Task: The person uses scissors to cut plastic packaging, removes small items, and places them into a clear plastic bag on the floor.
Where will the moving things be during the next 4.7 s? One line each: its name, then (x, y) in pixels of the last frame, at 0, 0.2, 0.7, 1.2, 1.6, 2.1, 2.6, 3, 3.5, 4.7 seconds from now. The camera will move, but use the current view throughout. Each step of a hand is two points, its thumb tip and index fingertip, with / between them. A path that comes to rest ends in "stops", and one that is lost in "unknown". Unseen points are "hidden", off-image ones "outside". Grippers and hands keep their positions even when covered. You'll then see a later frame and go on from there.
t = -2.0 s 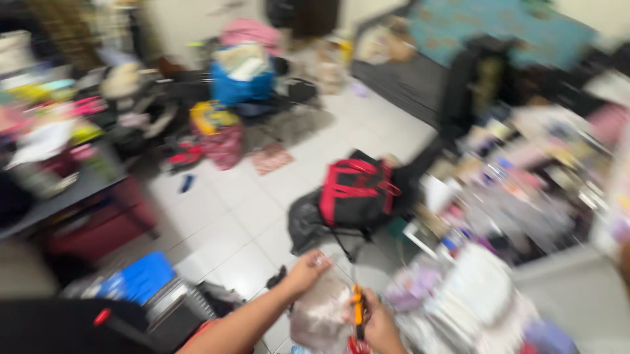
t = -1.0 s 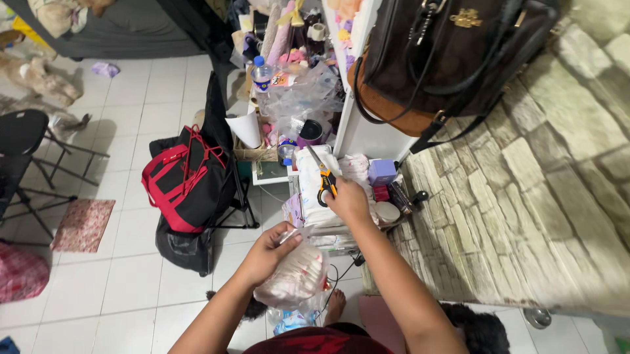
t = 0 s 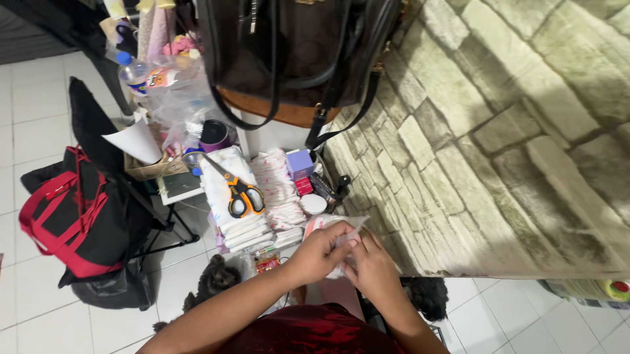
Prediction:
clear plastic diaper bag with pink label: (331, 241) (329, 242) (335, 250) (354, 235) (331, 248) (297, 262) (284, 275) (301, 267) (303, 284) (243, 271)
stack of pink-patterned diapers: hidden hidden hidden hidden hidden hidden hidden (330, 260) (372, 265) (293, 240)
stack of pink-patterned diapers: hidden hidden (338, 275) (342, 249) (322, 258) (288, 278) (274, 292) (288, 283) (294, 296) (242, 288)
left hand: (352, 245)/(353, 237) (362, 243)/(368, 237) (376, 241)/(382, 239) (324, 265)/(331, 195) (298, 270)/(301, 231) (288, 261)/(301, 230) (247, 297)/(283, 226) (266, 287)/(280, 253) (268, 303)/(283, 281) (261, 257)/(284, 243)
right hand: (344, 264)/(350, 241) (349, 263)/(352, 247) (355, 264)/(347, 245) (365, 233)/(364, 219) (353, 237)/(361, 217) (298, 261)/(311, 233) (302, 275)/(311, 247) (333, 269)/(342, 252) (374, 277)/(366, 259) (308, 275)/(318, 250)

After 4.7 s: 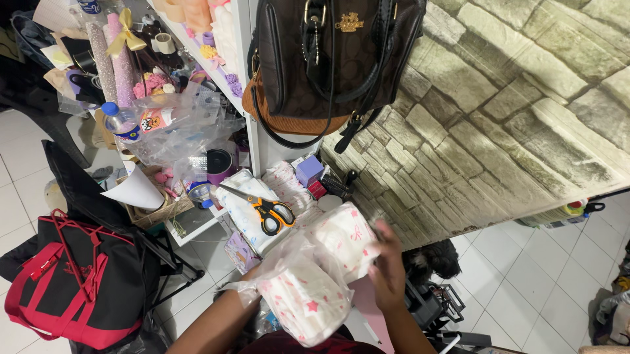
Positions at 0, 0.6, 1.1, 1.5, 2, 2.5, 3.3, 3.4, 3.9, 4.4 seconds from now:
clear plastic diaper bag with pink label: (298, 283) (260, 277) (237, 259) (233, 251) (236, 248) (238, 250) (252, 251) (258, 244) stops
stack of pink-patterned diapers: (346, 239) (333, 190) (285, 176) (280, 176) (292, 173) (283, 181) stops
stack of pink-patterned diapers: (303, 298) (274, 282) (249, 263) (245, 255) (247, 251) (249, 254) (266, 257) (271, 250) stops
left hand: (312, 265)/(326, 247) (254, 252)/(266, 233) (220, 239)/(228, 225) (223, 245)/(224, 217) (221, 237)/(227, 214) (221, 237)/(229, 216) (247, 224)/(261, 211) (251, 220)/(266, 208) (253, 229)/(261, 216) (252, 223)/(269, 219)
right hand: (368, 266)/(374, 241) (340, 197)/(355, 179) (286, 170)/(294, 149) (282, 169)/(289, 151) (315, 168)/(316, 166) (307, 179)/(301, 180) (292, 181)/(293, 176) (292, 181)/(293, 177) (291, 183)/(297, 180) (278, 186)/(297, 184)

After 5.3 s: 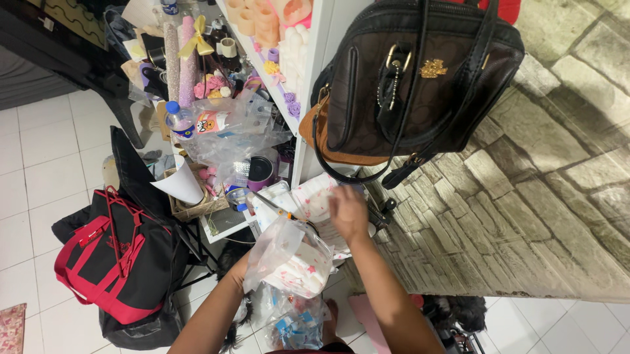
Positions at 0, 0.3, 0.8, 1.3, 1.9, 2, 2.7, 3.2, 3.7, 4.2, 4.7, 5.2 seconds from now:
clear plastic diaper bag with pink label: (287, 259) (289, 262) (302, 245) (335, 258) (329, 267) (341, 265) (334, 263) (268, 336) (311, 329) (319, 338) (307, 341) (301, 351)
stack of pink-patterned diapers: (299, 267) (303, 270) (312, 256) (327, 266) (327, 275) (333, 276) (352, 268) (407, 255) (347, 282) (346, 277) (337, 297) (354, 292)
left hand: (282, 234)/(302, 240) (283, 260)/(295, 241) (290, 252)/(295, 235) (306, 265)/(308, 231) (314, 253)/(314, 242) (318, 250)/(313, 248) (282, 245)/(284, 251) (276, 280)/(287, 247) (342, 332)/(339, 259) (336, 309)/(334, 296) (333, 291)/(328, 281) (323, 312)/(326, 262)
right hand: (328, 201)/(331, 193) (304, 207)/(301, 187) (351, 243)/(347, 237) (324, 287)/(341, 237) (329, 290)/(337, 254) (335, 292)/(334, 264) (368, 272)/(372, 254) (405, 257)/(424, 240) (351, 263)/(362, 242) (341, 280)/(359, 252) (343, 291)/(349, 252) (368, 280)/(378, 250)

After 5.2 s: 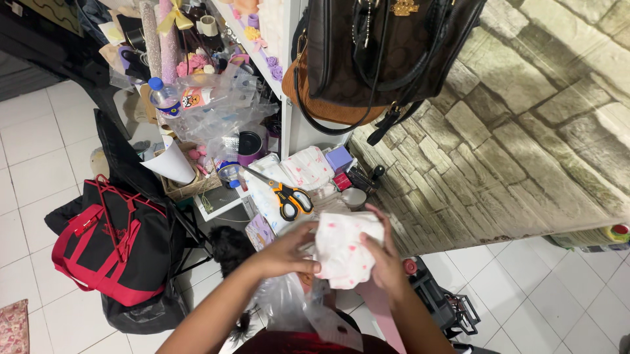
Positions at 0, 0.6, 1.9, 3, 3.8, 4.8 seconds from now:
clear plastic diaper bag with pink label: (300, 305) (307, 302) (305, 303) (306, 302) (339, 297) (352, 315)
stack of pink-patterned diapers: (348, 248) (340, 246) (339, 243) (333, 241) (349, 227) (365, 244)
single pink-patterned diaper: hidden hidden hidden (386, 240) (354, 230) (383, 265)
left hand: (319, 267)/(320, 224) (327, 240)/(329, 230) (333, 257)/(331, 228) (329, 250)/(330, 225) (344, 245)/(340, 225) (361, 273)/(357, 246)
right hand: (361, 236)/(369, 208) (353, 269)/(361, 260) (372, 252)/(373, 236) (400, 241)/(392, 211) (355, 262)/(387, 252) (396, 271)/(406, 272)

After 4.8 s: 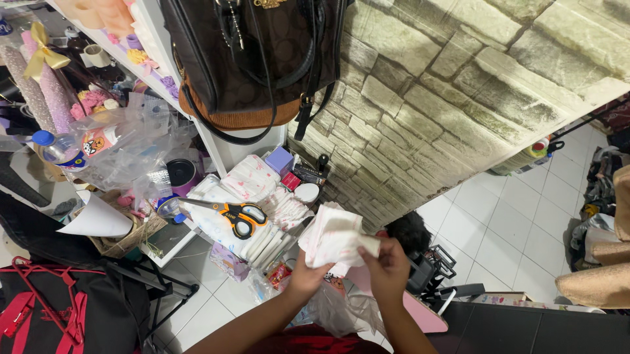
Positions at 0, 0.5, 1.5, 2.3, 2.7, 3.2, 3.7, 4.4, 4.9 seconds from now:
clear plastic diaper bag with pink label: (337, 305) (337, 309) (345, 314) (329, 308) (326, 309) (324, 307) (338, 305) (315, 302) (269, 280)
stack of pink-patterned diapers: (330, 234) (335, 239) (353, 241) (338, 245) (341, 246) (333, 239) (340, 236) (339, 227) (287, 203)
single pink-patterned diaper: (349, 249) (364, 259) (365, 260) (389, 240) (345, 247) (386, 228) (352, 241) hidden hidden
left hand: (334, 263)/(323, 238) (336, 260)/(335, 238) (350, 261)/(349, 233) (339, 255)/(341, 239) (327, 250)/(336, 238) (328, 245)/(334, 232) (339, 256)/(326, 224) (326, 254)/(319, 236) (252, 248)/(237, 210)
right hand: (362, 251)/(371, 249) (393, 255)/(393, 259) (374, 239)/(389, 231) (401, 240)/(406, 232) (353, 270)/(333, 246) (394, 238)/(399, 229) (360, 246)/(369, 238) (344, 237)/(349, 220) (295, 213)/(293, 209)

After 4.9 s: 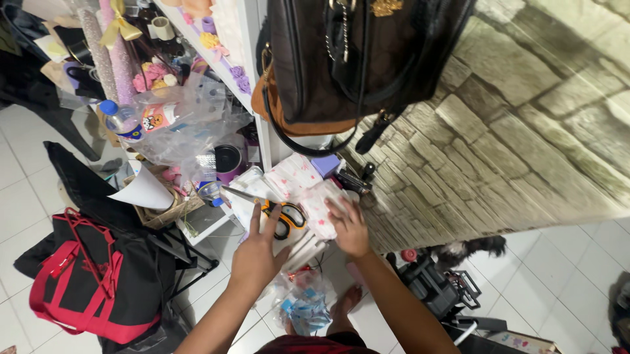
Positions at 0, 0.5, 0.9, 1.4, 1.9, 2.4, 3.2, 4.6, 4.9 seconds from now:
clear plastic diaper bag with pink label: (300, 288) (290, 297) (285, 302) (280, 307) (260, 279) (273, 277) (284, 280) (289, 285) (291, 284)
left hand: (288, 252)/(278, 210) (276, 249)/(281, 217) (278, 281)/(270, 260) (281, 293)/(278, 286) (249, 267)/(243, 263) (260, 278)/(255, 270) (265, 274)/(262, 268) (285, 290)/(279, 291) (278, 285)/(275, 278)
right hand: (333, 220)/(332, 216) (326, 243)/(310, 219) (345, 240)/(340, 226) (297, 298)/(285, 284) (275, 279)/(262, 265) (285, 260)/(279, 258) (299, 263)/(296, 262) (299, 275)/(290, 271) (303, 256)/(298, 265)

